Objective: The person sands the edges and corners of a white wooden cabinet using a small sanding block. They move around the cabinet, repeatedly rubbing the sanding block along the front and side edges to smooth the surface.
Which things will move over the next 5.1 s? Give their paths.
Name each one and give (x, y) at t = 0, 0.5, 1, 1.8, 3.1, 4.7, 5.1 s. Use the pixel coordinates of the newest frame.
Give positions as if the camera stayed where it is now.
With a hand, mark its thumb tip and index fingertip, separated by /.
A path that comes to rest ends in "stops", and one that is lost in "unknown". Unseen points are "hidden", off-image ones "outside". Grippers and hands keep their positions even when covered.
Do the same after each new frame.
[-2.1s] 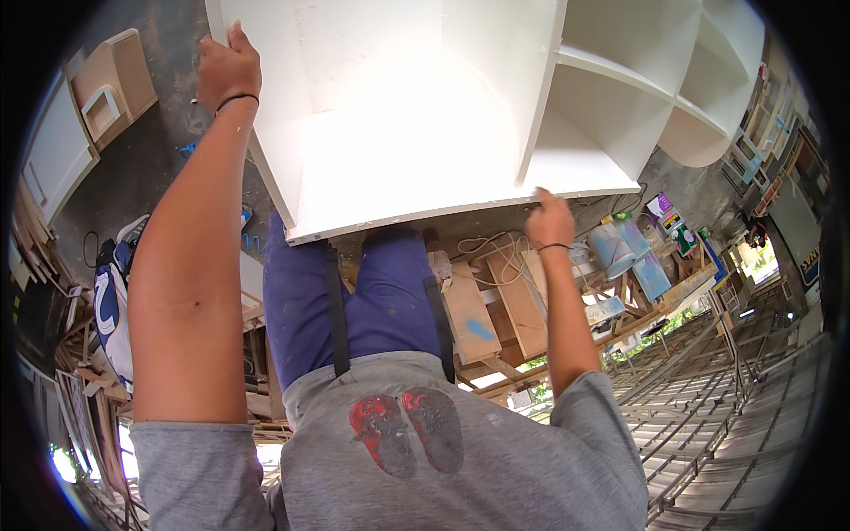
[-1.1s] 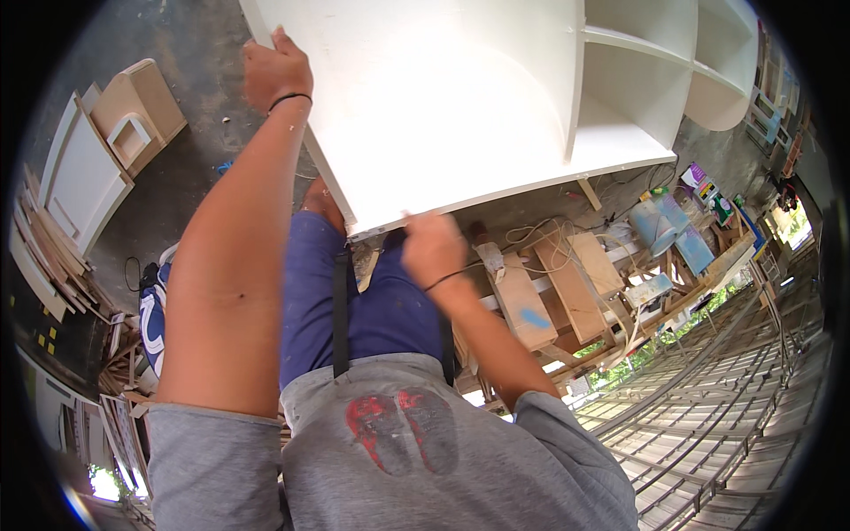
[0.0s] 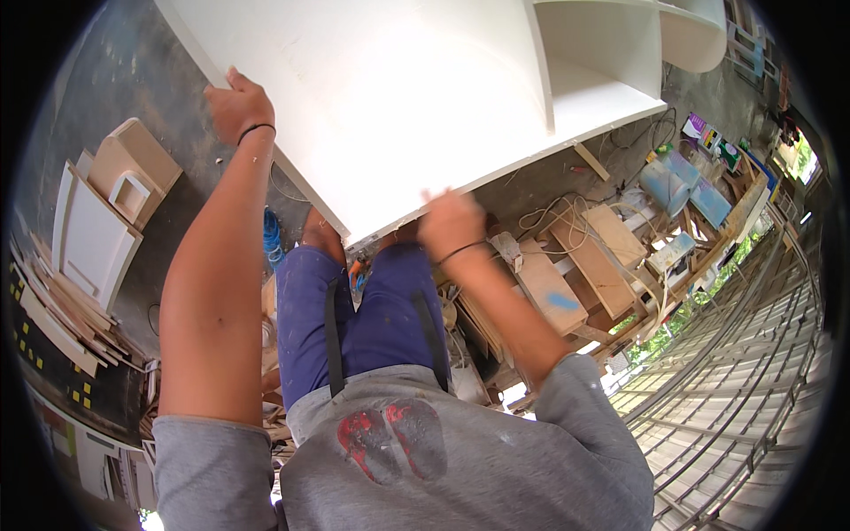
left hand: (236, 68)/(221, 91) (235, 65)/(218, 88) (239, 64)/(221, 86) (237, 66)/(211, 83) (431, 189)/(427, 186) (363, 242)/(357, 239) (352, 245)/(348, 242)
right hand: (436, 206)/(432, 199) (553, 149)/(556, 151) (531, 163)/(528, 152) (375, 263)/(362, 254) (513, 256)/(514, 241) (519, 160)/(520, 154) (515, 164)/(510, 150)

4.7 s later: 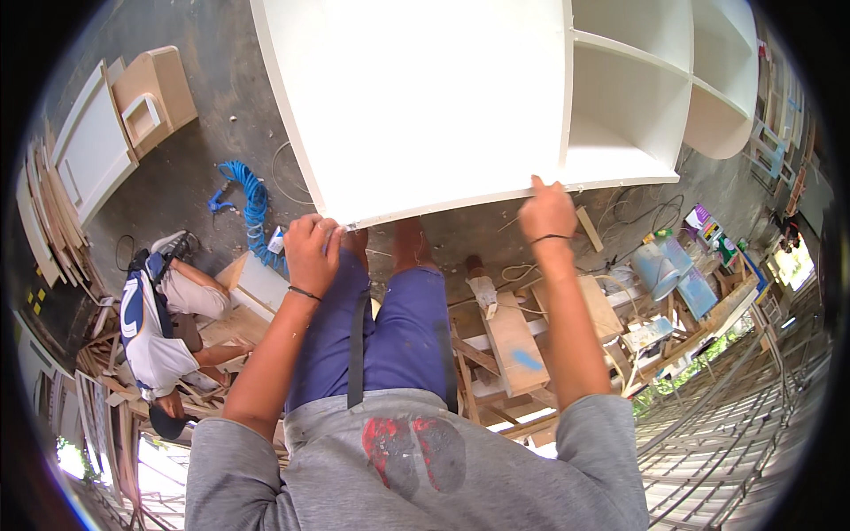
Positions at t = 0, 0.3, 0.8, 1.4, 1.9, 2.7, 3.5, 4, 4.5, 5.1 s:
small metal scraper blade: hidden hidden hidden hidden hidden (512, 235) (557, 273) (564, 259) (588, 198) (637, 183)
left hand: (340, 231)/(335, 226) (328, 232)/(325, 227) (324, 236)/(323, 230) (336, 245)/(325, 235) (327, 247)/(319, 234) (442, 221)/(434, 193) (610, 174)/(611, 157) (511, 194)/(513, 178) (306, 92)/(259, 95) (270, 73)/(231, 74)
right hand: (519, 190)/(521, 185) (514, 192)/(512, 178) (502, 197)/(499, 185) (467, 199)/(464, 183) (485, 194)/(486, 175) (507, 250)/(513, 232) (549, 278)/(556, 271) (562, 264)/(560, 258) (588, 209)/(587, 209) (636, 189)/(637, 196)

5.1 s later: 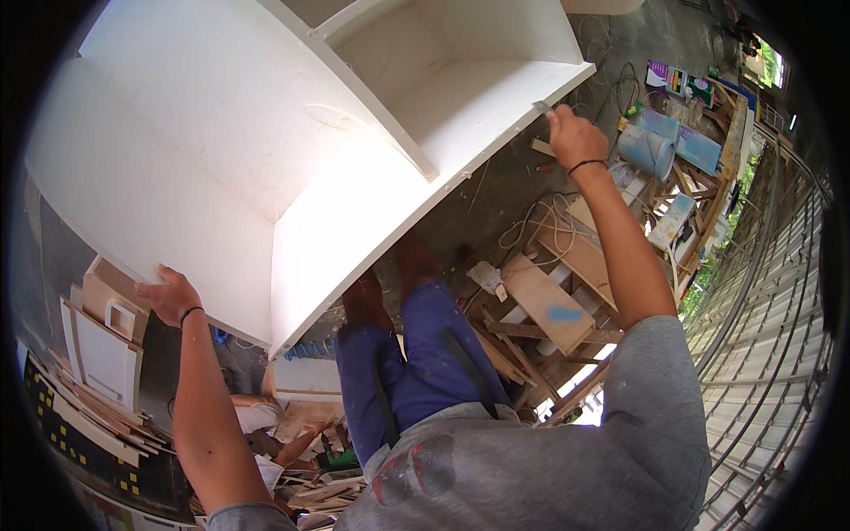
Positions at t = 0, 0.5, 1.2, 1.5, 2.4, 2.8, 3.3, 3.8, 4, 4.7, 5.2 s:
small metal scraper blade: (543, 109) (554, 102) (450, 176) (568, 88) (536, 105) (546, 100) (470, 161) (521, 121) (494, 141) (443, 192) (495, 148)
right hand: (545, 117)/(554, 123) (561, 102)/(571, 111) (463, 175)/(479, 177) (563, 93)/(573, 100) (545, 106)/(556, 111) (551, 99)/(562, 105) (484, 161)/(496, 159) (525, 123)/(542, 123) (502, 143)/(518, 142) (454, 194)/(474, 196) (497, 146)/(513, 146)

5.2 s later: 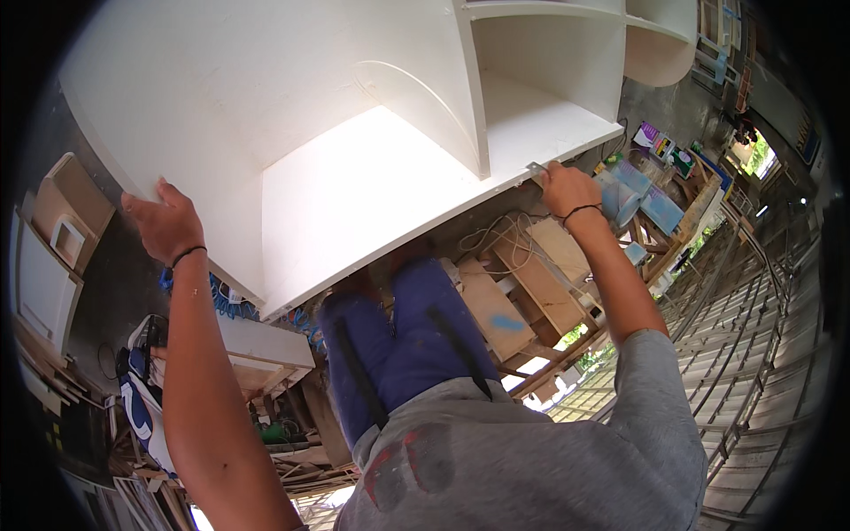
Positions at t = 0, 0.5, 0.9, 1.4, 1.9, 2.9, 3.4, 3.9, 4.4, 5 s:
small metal scraper blade: (537, 170) (497, 185) (496, 182) (580, 149) (596, 148) (546, 217) (538, 241) (551, 217) (530, 160) (636, 137)
left hand: (162, 182)/(129, 196) (163, 182)/(128, 196) (159, 182)/(126, 196) (155, 180)/(122, 194) (155, 182)/(122, 197) (500, 171)/(499, 145) (590, 125)/(587, 117) (517, 165)/(515, 157) (276, 83)/(233, 85) outside
right hand: (541, 170)/(550, 174) (513, 185)/(523, 189) (506, 190)/(511, 194) (575, 156)/(579, 164) (594, 153)/(596, 160) (549, 224)/(544, 228) (540, 247)/(533, 246) (551, 223)/(545, 222) (537, 169)/(539, 173) (634, 132)/(634, 137)

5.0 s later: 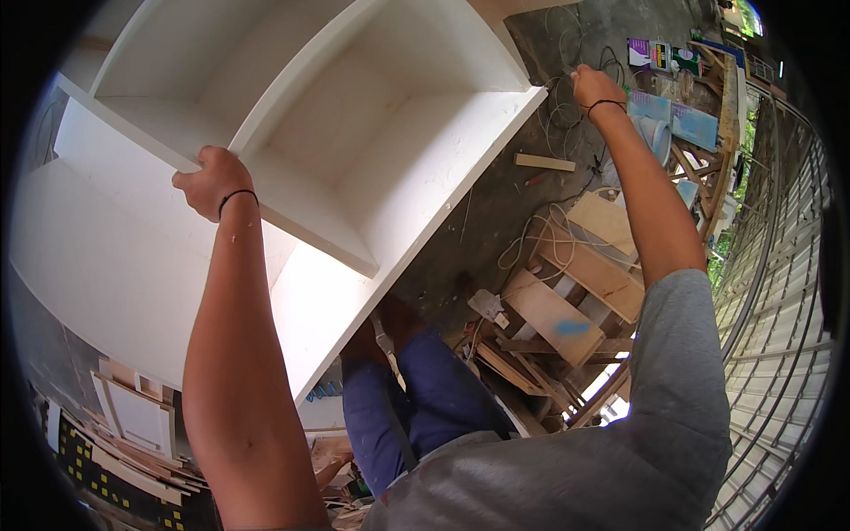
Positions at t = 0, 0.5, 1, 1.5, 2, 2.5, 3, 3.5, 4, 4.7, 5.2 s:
small metal scraper blade: (572, 74) (470, 140) (442, 176) (433, 192) (426, 203) (429, 199) (425, 208) (429, 195) (460, 154) (471, 132) (435, 172)
right hand: (565, 70)/(572, 75) (478, 142)/(491, 144) (455, 180)/(465, 177) (448, 188)/(463, 185) (438, 202)/(452, 202) (443, 201)/(455, 200) (437, 213)/(451, 209) (442, 198)/(456, 194) (472, 156)/(483, 152) (483, 135)/(492, 133) (451, 175)/(461, 170)

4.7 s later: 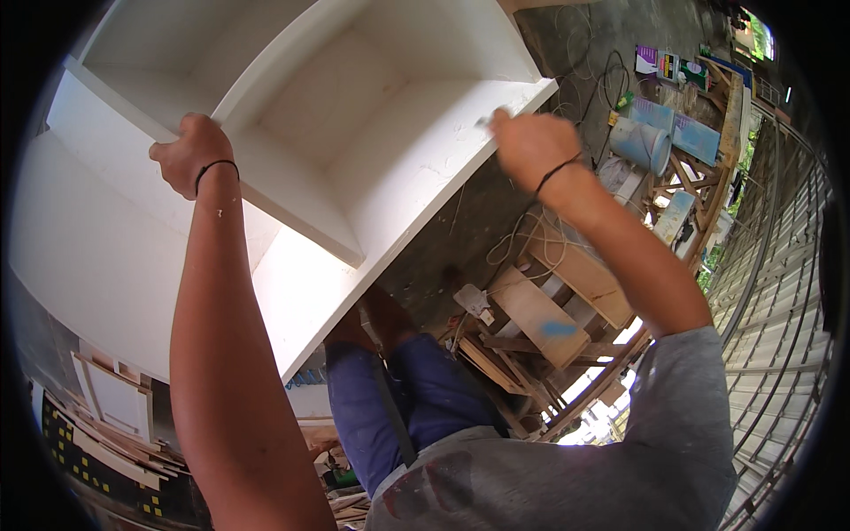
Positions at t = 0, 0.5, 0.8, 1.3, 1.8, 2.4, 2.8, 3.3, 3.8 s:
small metal scraper blade: (485, 123) (441, 162) (560, 97) (532, 101) (461, 144) (447, 175) (451, 173) (493, 134) (509, 117)
right hand: (497, 129)/(507, 128) (458, 167)/(469, 163) (548, 103)/(560, 107) (537, 103)/(549, 105) (480, 147)/(487, 147) (470, 180)/(471, 172) (477, 165)/(484, 162) (508, 139)/(518, 141) (525, 119)/(527, 120)

